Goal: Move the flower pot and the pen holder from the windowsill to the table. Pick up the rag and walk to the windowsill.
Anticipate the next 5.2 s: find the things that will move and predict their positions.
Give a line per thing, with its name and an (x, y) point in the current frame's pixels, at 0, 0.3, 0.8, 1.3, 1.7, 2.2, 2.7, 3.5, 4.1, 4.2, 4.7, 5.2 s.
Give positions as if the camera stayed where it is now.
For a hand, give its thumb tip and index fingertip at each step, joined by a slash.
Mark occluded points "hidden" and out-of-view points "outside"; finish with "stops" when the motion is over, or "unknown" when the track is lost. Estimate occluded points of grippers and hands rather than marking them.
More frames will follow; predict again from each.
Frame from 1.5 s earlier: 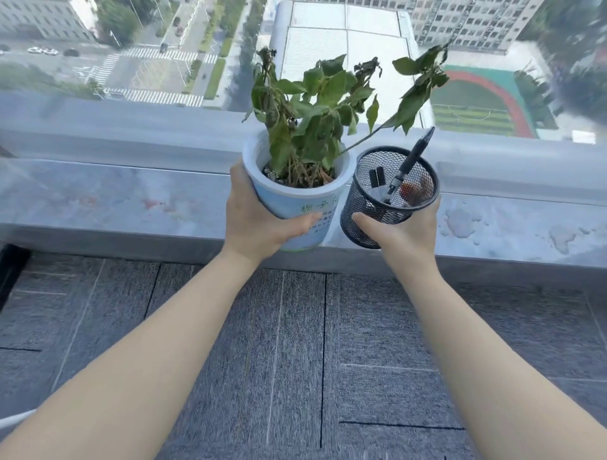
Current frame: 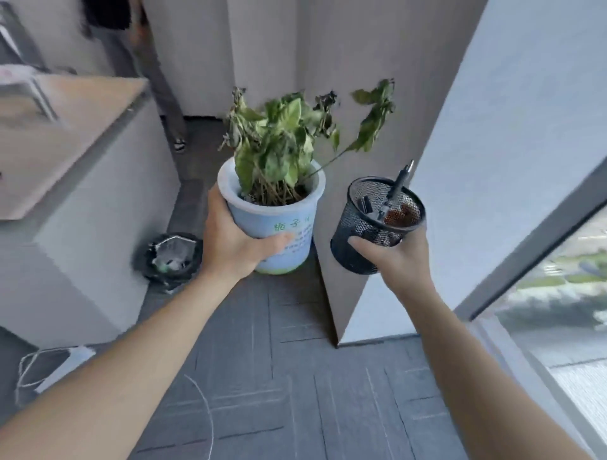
blue flower pot with green plant: (272, 205) (87, 192) outside outside outside outside outside outside hidden hidden hidden hidden
black mesh pen holder with pens: (377, 224) (177, 184) outside outside outside outside outside outside hidden hidden hidden hidden
pink rag with black trim: hidden outside outside outside outside outside outside (47, 164) (270, 283) (307, 305) (464, 323) (505, 344)
left hand: (290, 230)/(246, 180) (57, 204)/(17, 167) outside outside outside outside outside (38, 146)/(44, 155) (261, 249)/(270, 247) (300, 269)/(311, 269) (457, 299)/(471, 298) (498, 327)/(514, 327)
right hand: (346, 240)/(376, 207) (150, 204)/(183, 173) outside/(4, 137) outside outside outside outside (63, 149)/(52, 155) (298, 277)/(294, 280) (337, 303)/(332, 300) (489, 327)/(489, 324) (521, 350)/(525, 350)

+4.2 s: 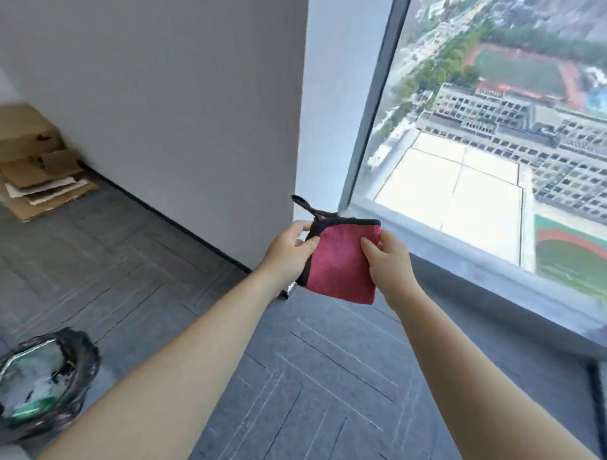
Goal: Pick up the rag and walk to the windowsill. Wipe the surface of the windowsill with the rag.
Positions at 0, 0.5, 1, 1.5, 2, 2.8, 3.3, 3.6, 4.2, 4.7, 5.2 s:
pink rag with black trim: (340, 259) (398, 196) (398, 198) (382, 223) (377, 230) (365, 220) (368, 219) (358, 217) (349, 214) (349, 215) (371, 222)
left hand: (317, 234)/(322, 228) (385, 183)/(390, 176) (388, 191)/(395, 185) (375, 218)/(379, 213) (367, 222)/(368, 219) (343, 218)/(346, 221) (341, 226)/(341, 216) (341, 225)/(341, 216) (336, 222)/(336, 216) (337, 221)/(337, 215) (348, 222)/(348, 216)
right hand: (362, 237)/(356, 238) (412, 187)/(410, 185) (407, 195)/(407, 194) (388, 220)/(388, 218) (381, 228)/(388, 221) (357, 221)/(359, 215) (359, 220)/(363, 214) (354, 222)/(351, 215) (343, 218)/(342, 211) (342, 219)/(341, 211) (362, 225)/(365, 218)

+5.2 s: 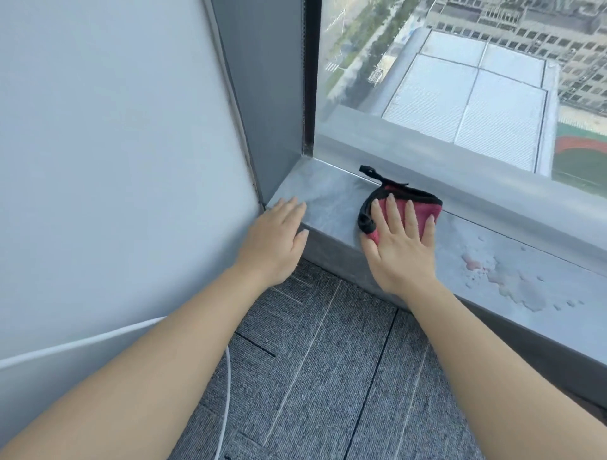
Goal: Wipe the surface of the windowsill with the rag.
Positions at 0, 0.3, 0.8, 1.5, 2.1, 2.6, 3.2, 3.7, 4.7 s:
pink rag with black trim: (400, 212) (366, 193) (439, 226) (475, 255) (444, 240) (527, 259) (599, 315) (529, 272) (604, 327)
left hand: (304, 225)/(304, 194) (296, 233)/(305, 196) (327, 229)/(317, 202) (375, 255)/(371, 229) (382, 257)/(380, 236) (414, 249)/(411, 224) (464, 293)/(452, 269) (452, 295)/(448, 271) (516, 303)/(495, 268)
right hand: (361, 230)/(374, 197) (330, 204)/(344, 173) (403, 239)/(412, 203) (440, 271)/(447, 232) (415, 257)/(422, 216) (473, 245)/(513, 231) (546, 320)/(559, 280) (489, 284)/(500, 243) (561, 341)/(570, 295)

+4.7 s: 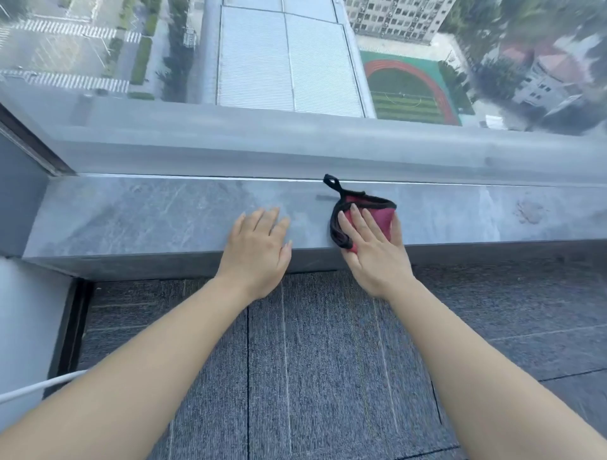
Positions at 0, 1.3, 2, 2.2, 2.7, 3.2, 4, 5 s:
pink rag with black trim: (363, 220) (435, 203) (469, 212) (477, 202) (458, 211) (485, 200) (499, 200) (521, 197)
left hand: (293, 237)/(285, 211) (373, 244)/(348, 215) (424, 243)/(399, 220) (425, 243)/(400, 221) (429, 239)/(399, 222) (441, 231)/(432, 209) (446, 227)/(427, 210) (497, 230)/(468, 211)
right hand: (345, 243)/(341, 206) (402, 213)/(416, 187) (448, 229)/(445, 199) (445, 206)/(460, 185) (451, 234)/(430, 205) (453, 199)/(468, 180) (467, 198)/(483, 181) (496, 203)/(505, 181)

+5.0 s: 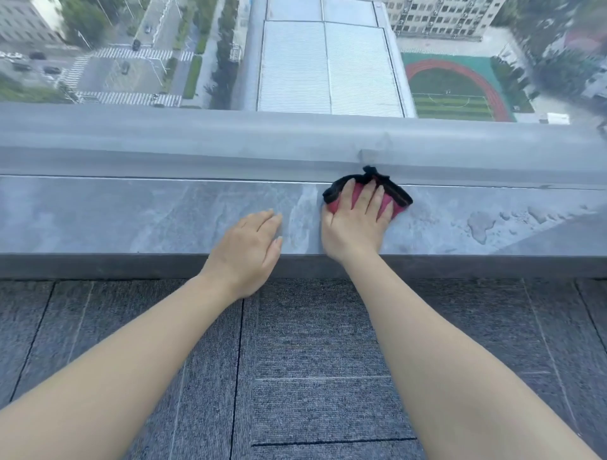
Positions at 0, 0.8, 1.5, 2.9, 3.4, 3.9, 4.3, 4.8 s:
pink rag with black trim: (367, 196) (421, 211) (426, 224) (434, 203) (488, 216) (446, 201) (523, 228) (535, 202)
left hand: (280, 236)/(279, 212) (310, 233)/(309, 211) (334, 233)/(323, 211) (379, 231)/(385, 208) (408, 227)/(384, 228) (424, 236)/(386, 213) (448, 238)/(417, 216) (447, 239)/(418, 216)
right hand: (327, 203)/(352, 176) (376, 207)/(408, 188) (402, 245)/(400, 210) (405, 214)/(414, 181) (458, 232)/(465, 200) (420, 220)/(423, 185) (508, 253)/(491, 215) (496, 202)/(518, 181)

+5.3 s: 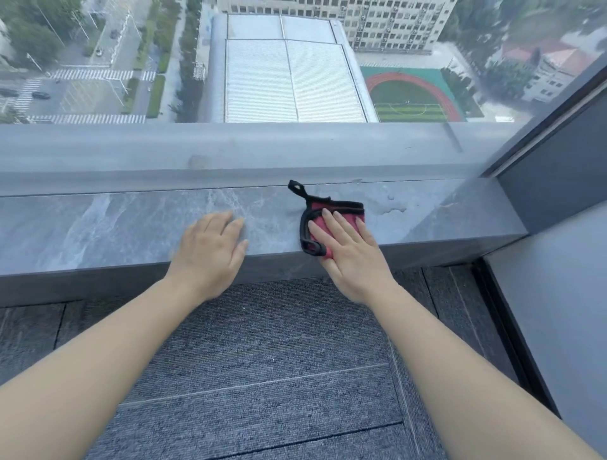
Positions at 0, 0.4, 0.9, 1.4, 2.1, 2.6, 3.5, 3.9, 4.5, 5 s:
pink rag with black trim: (332, 226) (396, 211) (342, 206) (421, 211) (404, 223) (451, 198) (486, 202) (440, 194) (492, 217) (490, 191)
left hand: (246, 238)/(239, 218) (283, 239)/(282, 221) (285, 237)/(280, 224) (318, 232)/(311, 212) (340, 227)/(328, 212) (353, 234)/(344, 219) (399, 230)/(386, 223) (397, 216)/(378, 205) (430, 221)/(412, 207) (414, 218)/(404, 214)
right hand: (320, 249)/(308, 215) (357, 210)/(390, 193) (326, 224)/(320, 191) (389, 217)/(410, 195) (391, 242)/(383, 209) (414, 195)/(441, 182) (453, 200)/(477, 186) (415, 200)/(427, 175) (461, 219)/(479, 200) (464, 191)/(487, 174)

